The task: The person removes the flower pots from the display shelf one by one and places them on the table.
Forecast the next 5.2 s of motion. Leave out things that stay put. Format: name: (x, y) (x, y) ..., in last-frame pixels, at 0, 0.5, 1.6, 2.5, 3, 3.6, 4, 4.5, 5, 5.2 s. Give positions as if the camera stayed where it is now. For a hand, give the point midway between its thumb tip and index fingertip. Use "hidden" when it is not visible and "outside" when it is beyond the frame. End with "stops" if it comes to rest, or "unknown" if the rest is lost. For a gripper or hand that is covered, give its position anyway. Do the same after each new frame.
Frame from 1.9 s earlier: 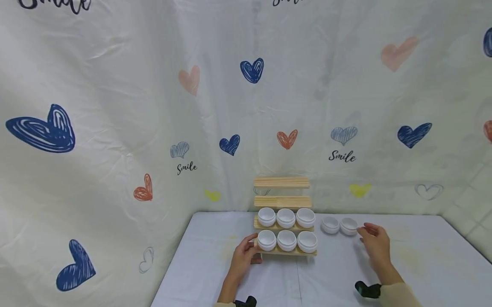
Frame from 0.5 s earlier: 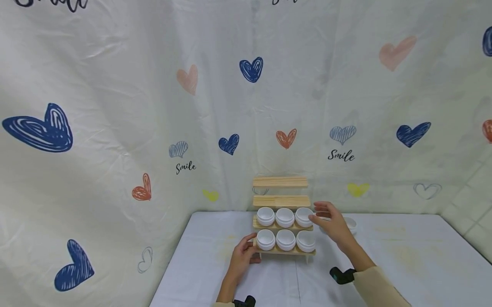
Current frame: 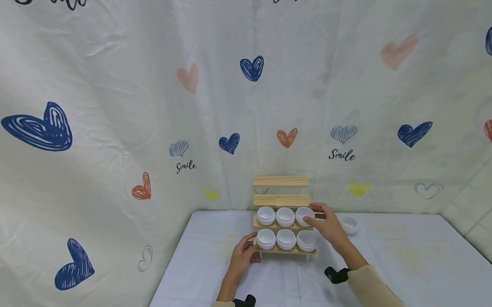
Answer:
small white flower pot: (305, 217) (305, 217) (306, 217) (307, 218) (311, 218) (319, 220) (325, 223) (331, 226) (332, 231) (334, 233)
right hand: (313, 211) (312, 213) (313, 214) (315, 216) (319, 216) (327, 219) (332, 222) (338, 225) (340, 229) (341, 231)

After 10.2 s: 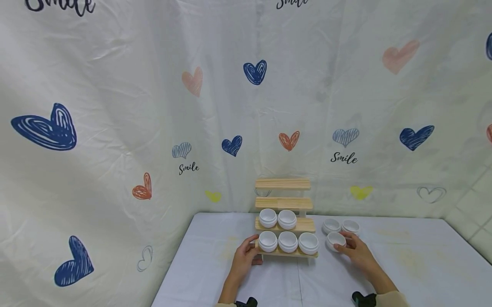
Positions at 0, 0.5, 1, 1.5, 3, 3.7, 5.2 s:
right hand: (343, 239) (344, 239) (345, 239) (347, 227) (293, 216) stops

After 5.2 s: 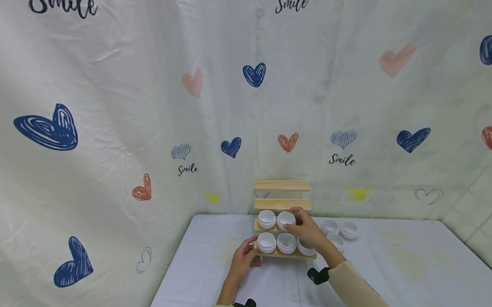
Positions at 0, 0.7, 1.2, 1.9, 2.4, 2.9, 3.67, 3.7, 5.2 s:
small white flower pot: (286, 221) (287, 221) (290, 221) (298, 221) (300, 222) (305, 223) (314, 227) (315, 227) (339, 243)
right hand: (292, 220) (293, 218) (297, 219) (304, 219) (307, 220) (312, 221) (321, 224) (321, 224) (346, 241)

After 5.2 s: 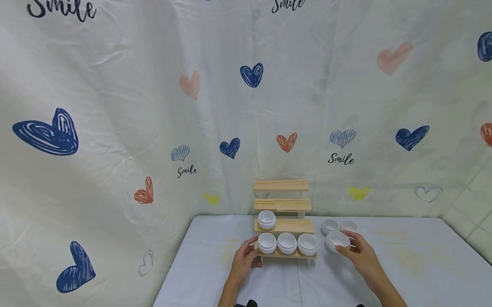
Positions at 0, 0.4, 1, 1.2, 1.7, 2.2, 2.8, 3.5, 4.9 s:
small white flower pot: (339, 241) (343, 244) (347, 245) (349, 246) (354, 247) (358, 247) (360, 246) (358, 244) (356, 244)
right hand: (346, 239) (352, 242) (356, 245) (359, 245) (364, 246) (368, 245) (368, 242) stops

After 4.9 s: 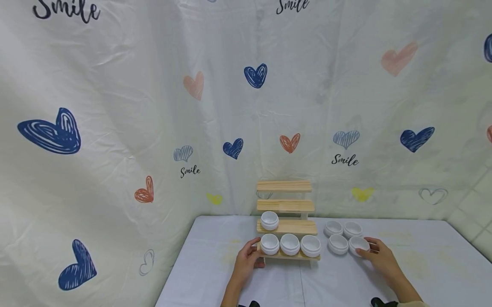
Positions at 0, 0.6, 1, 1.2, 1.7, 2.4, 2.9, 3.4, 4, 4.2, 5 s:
right hand: (369, 243) (374, 237) (354, 224) (340, 220) (312, 218) (286, 219) (281, 220) stops

